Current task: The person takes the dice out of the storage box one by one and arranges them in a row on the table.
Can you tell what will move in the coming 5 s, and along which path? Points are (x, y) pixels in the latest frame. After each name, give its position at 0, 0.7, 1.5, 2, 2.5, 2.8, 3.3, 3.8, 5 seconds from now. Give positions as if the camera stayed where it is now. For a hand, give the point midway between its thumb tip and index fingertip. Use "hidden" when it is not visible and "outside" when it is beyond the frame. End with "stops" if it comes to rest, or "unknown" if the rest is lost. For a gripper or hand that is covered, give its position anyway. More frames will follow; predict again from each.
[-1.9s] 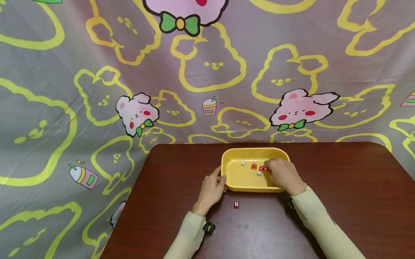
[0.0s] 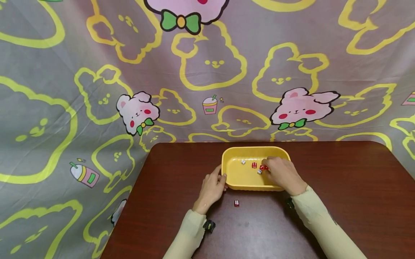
red die: (265, 168) (264, 168) (263, 168) (262, 169) (261, 169) (260, 170) (258, 173) (256, 173) (255, 178)
right hand: (266, 170) (264, 171) (264, 170) (262, 171) (260, 171) (259, 172) (257, 175) (256, 176) (254, 180)

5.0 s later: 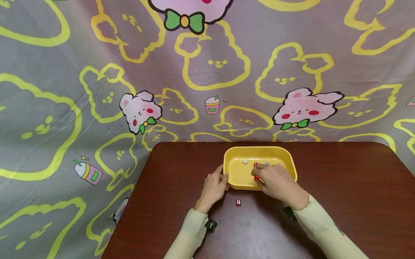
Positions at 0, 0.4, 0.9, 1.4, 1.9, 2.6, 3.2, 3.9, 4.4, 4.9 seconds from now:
red die: (257, 178) (257, 180) (256, 182) (255, 185) (254, 188) (251, 194) (248, 197) (247, 201) stops
right hand: (256, 180) (256, 182) (256, 185) (254, 188) (254, 190) (251, 197) (249, 199) (248, 203) stops

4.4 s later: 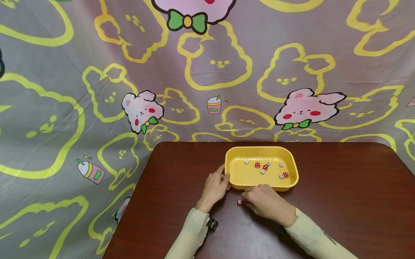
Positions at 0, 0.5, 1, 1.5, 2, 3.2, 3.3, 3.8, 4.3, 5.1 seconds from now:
right hand: (249, 204) (247, 205) (247, 206) (247, 206) (247, 206) (247, 205) (248, 205) (250, 200) (251, 197) (254, 186)

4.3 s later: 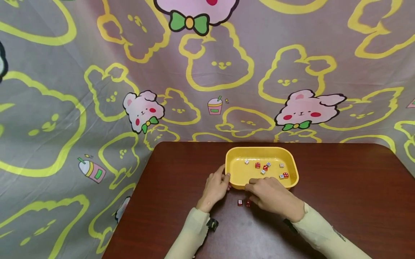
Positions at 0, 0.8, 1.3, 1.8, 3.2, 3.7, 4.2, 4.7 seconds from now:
right hand: (251, 197) (255, 187) (259, 176) (260, 172) (263, 162) (262, 161) (260, 160) (259, 163)

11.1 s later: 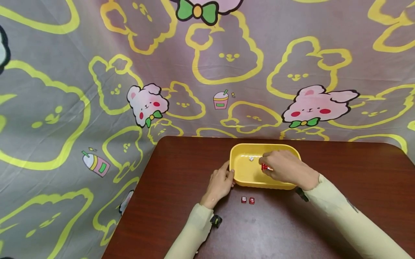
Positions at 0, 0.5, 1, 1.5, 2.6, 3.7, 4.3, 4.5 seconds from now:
red die: (265, 166) (265, 170) (265, 173) (264, 177) (264, 184) (263, 194) (260, 198) (261, 199)
right hand: (266, 170) (265, 174) (266, 177) (267, 181) (265, 188) (264, 198) (261, 202) (262, 203)

